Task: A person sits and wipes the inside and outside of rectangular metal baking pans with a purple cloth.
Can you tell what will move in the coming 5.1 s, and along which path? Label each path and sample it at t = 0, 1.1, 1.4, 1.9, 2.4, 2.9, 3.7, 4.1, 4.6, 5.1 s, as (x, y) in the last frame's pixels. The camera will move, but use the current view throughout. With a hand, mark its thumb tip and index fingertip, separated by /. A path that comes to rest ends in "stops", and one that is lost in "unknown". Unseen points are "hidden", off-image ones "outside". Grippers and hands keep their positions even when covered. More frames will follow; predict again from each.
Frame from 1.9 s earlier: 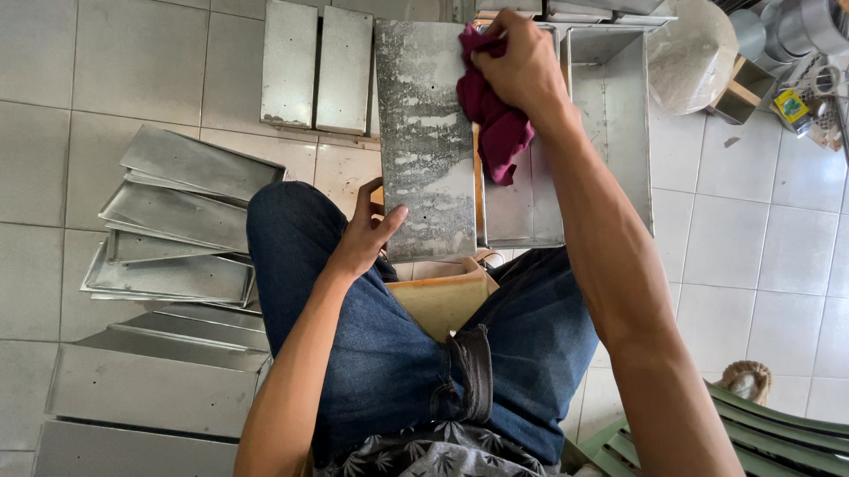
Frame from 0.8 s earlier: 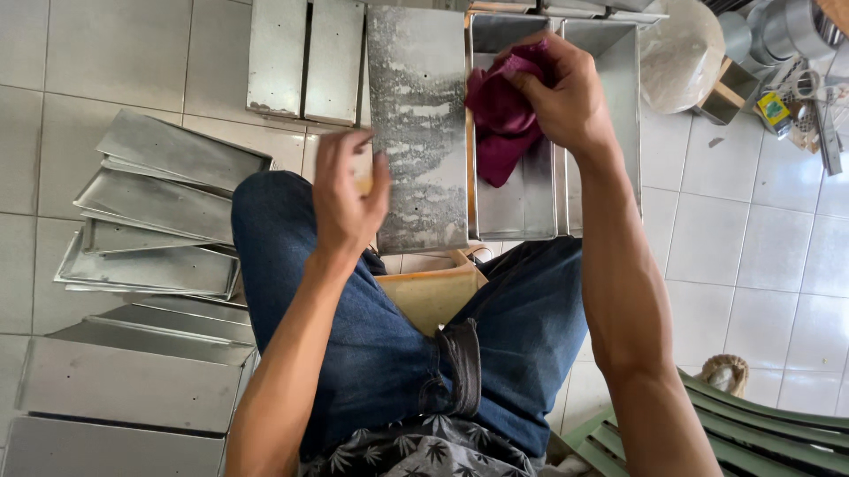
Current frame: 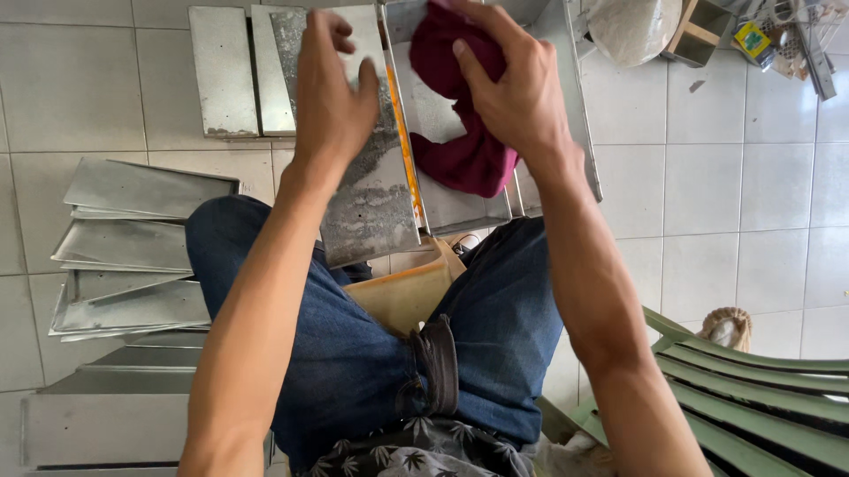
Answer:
purple cloth: (462, 106) (441, 99) (444, 98) (437, 126) (437, 186) (333, 77) (364, 107) (384, 197) (377, 164) (372, 124)
left hand: (367, 59)/(355, 32) (407, 142)/(328, 90) (407, 141)/(328, 90) (406, 140)/(328, 88) (369, 133)/(333, 82) (291, 113)/(303, 91) (319, 170)/(313, 122) (393, 212)/(368, 166) (400, 167)/(390, 110) (418, 174)/(429, 120)
right hand: (457, 44)/(457, 15) (386, 2)/outside (385, 12)/outside (394, 79)/(407, 75) (417, 224)/(424, 213) (363, 111)/(354, 59) (354, 165)/(364, 117) (422, 223)/(411, 196) (500, 176)/(518, 156) (502, 181)/(518, 158)

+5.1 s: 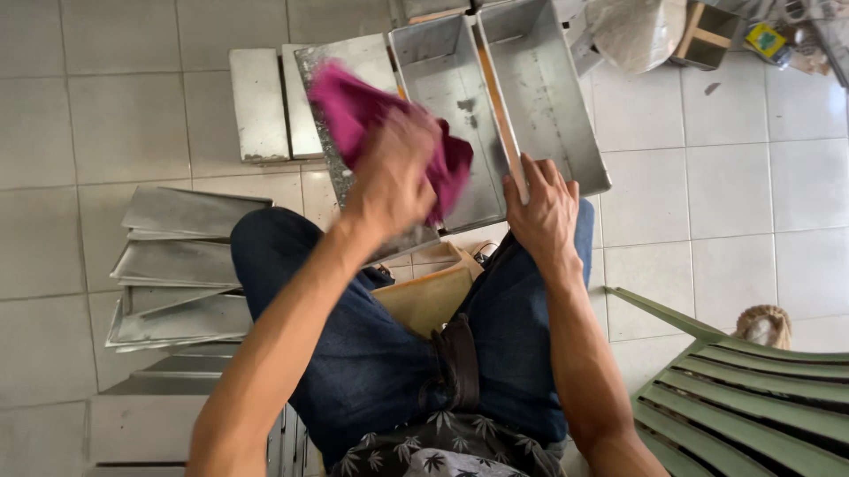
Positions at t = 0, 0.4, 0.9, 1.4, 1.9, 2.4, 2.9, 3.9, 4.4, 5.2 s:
purple cloth: (385, 133) (379, 101) (371, 90) (357, 140) (349, 85) (354, 94) (212, 112) (260, 132) (400, 129) (391, 85)
joined set of three metal loaf pans with one lid: (448, 125) (448, 127) (447, 124) (434, 147) (438, 135) (428, 127) (398, 122) (409, 129) (416, 133) (417, 129)
left hand: (428, 176)/(435, 126) (368, 95)/(327, 38) (369, 69)/(347, 20) (390, 190)/(391, 130) (304, 69)/(296, 59) (303, 73)/(301, 58) (90, 44)/(93, 40) (167, 64)/(207, 60) (413, 114)/(417, 99) (322, 183)/(290, 179)
right hand: (507, 180)/(522, 157) (506, 179)/(519, 158) (505, 180)/(515, 159) (503, 190)/(513, 165) (498, 177)/(506, 154) (490, 171)/(503, 152) (462, 152)/(472, 139) (476, 168)/(487, 145) (474, 170)/(497, 121) (384, 107)/(374, 85)

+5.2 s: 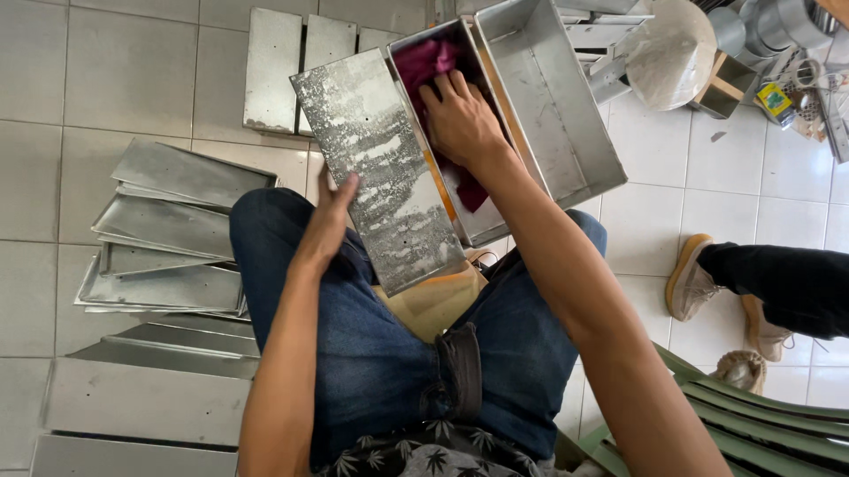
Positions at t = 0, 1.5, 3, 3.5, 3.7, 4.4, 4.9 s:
purple cloth: (438, 86) (474, 186) hidden (422, 43) (454, 73) (472, 188) (457, 70)
left hand: (360, 176)/(320, 164) (361, 191)/(334, 163) (358, 188)/(335, 154) (356, 189)/(333, 158) (376, 188)/(338, 157) (363, 189)/(338, 155) (364, 186)/(339, 156)
right hand: (427, 107)/(420, 83) (440, 122)/(436, 128) unknown

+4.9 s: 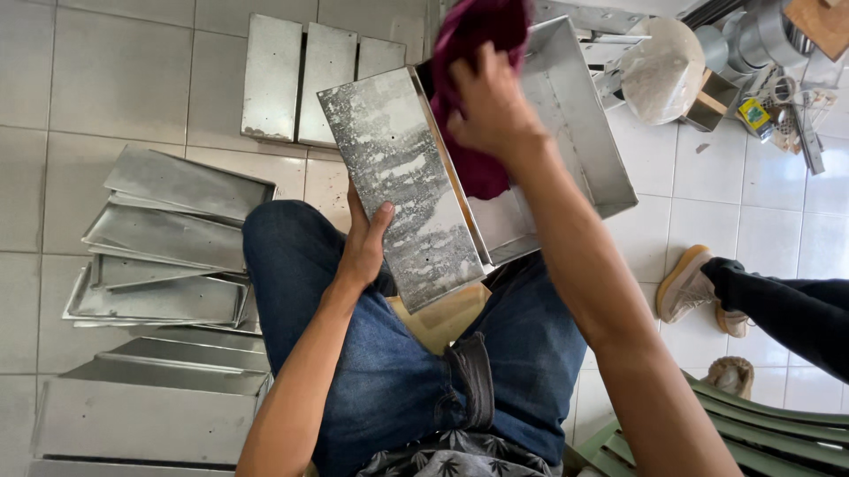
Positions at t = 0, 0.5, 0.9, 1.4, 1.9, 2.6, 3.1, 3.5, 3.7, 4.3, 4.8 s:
purple cloth: (475, 86) (480, 173) (528, 227) (510, 221) (511, 233) (563, 236) (583, 233) (538, 264) (615, 227) (627, 198) (628, 212)
joined set of three metal loaf pans with one lid: (483, 154) (482, 150) (484, 147) (494, 158) (486, 150) (491, 139) (496, 138) (487, 134) (500, 143) (474, 146) (443, 157)
left hand: (385, 202)/(355, 170) (391, 198)/(348, 170) (390, 200)/(352, 173) (401, 203)/(360, 175) (396, 203)/(357, 173) (412, 197)/(367, 180) (414, 209)/(394, 193) (410, 205)/(389, 195) (435, 214)/(406, 203) (386, 217)/(400, 210) (345, 205)/(360, 198)
right hand: (461, 112)/(459, 70) (480, 208)/(481, 199) (536, 200)/(520, 216) (497, 275)/(499, 246) (518, 279)/(513, 243) (574, 221)/(566, 223) (570, 238)/(571, 227) (524, 265)/(518, 267) (607, 223)/(596, 223) (649, 197)/(630, 191) (661, 203)/(653, 194)

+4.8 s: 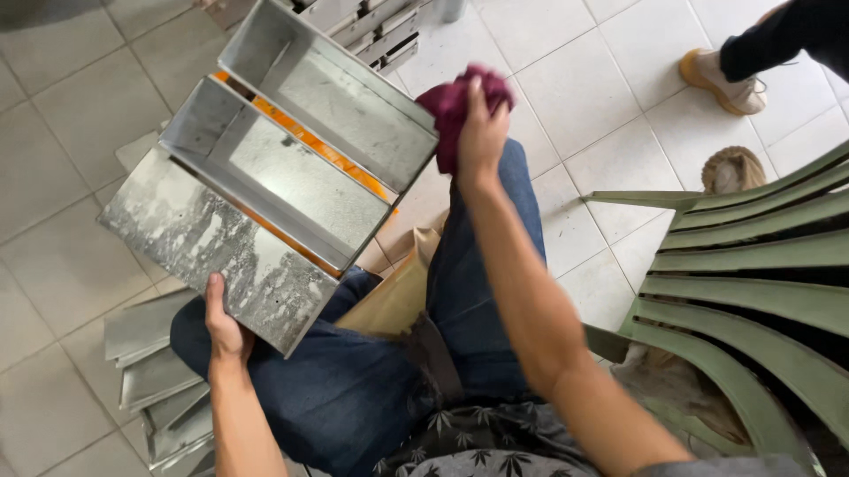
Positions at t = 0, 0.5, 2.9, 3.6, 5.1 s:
purple cloth: (462, 109) (451, 29) hidden (357, 128) (337, 26)
joined set of three metal loaf pans with one lid: (279, 175) (291, 174) (299, 171) (297, 173) (267, 171)
left hand: (213, 277)/(234, 259) (220, 276)/(234, 269) (222, 270)/(206, 250) (223, 272)/(209, 250) (156, 250)/(157, 225)
right hand: (477, 80)/(475, 74) outside unknown

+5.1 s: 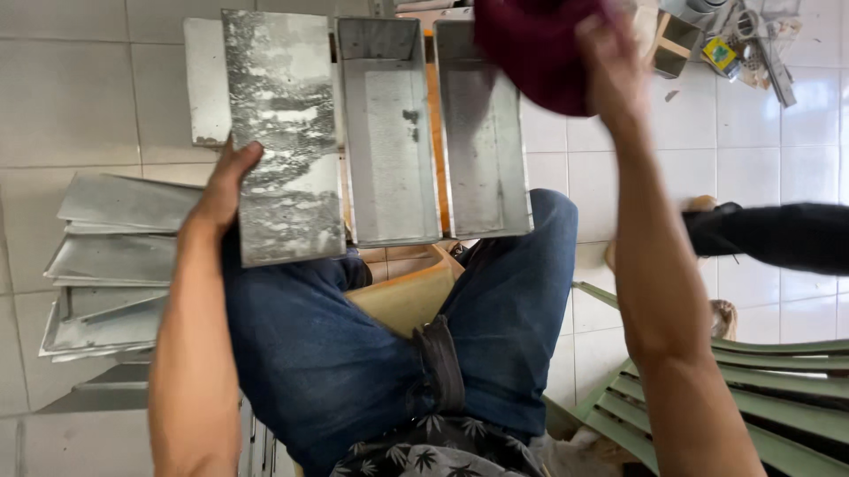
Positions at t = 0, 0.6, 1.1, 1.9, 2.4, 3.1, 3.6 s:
purple cloth: (537, 50) (494, 86) (484, 96) (484, 86) (478, 82) (463, 195) (468, 154)
joined set of three metal loaf pans with one lid: (386, 130) (380, 136) (377, 147) (386, 141) (373, 147) (381, 146) (383, 157)
left hand: (256, 146)/(254, 122) (248, 128)/(206, 100) (342, 273)/(358, 229) (205, 197)/(249, 179) (429, 263)/(412, 212) (422, 255)/(401, 244) (431, 255)/(407, 243)
right hand: (580, 31)/(583, 28) (498, 101)/(500, 88) (496, 112)/(504, 96) (487, 96)/(496, 79) (471, 106)/(479, 63) (476, 231)/(490, 223) (460, 201)/(453, 165)

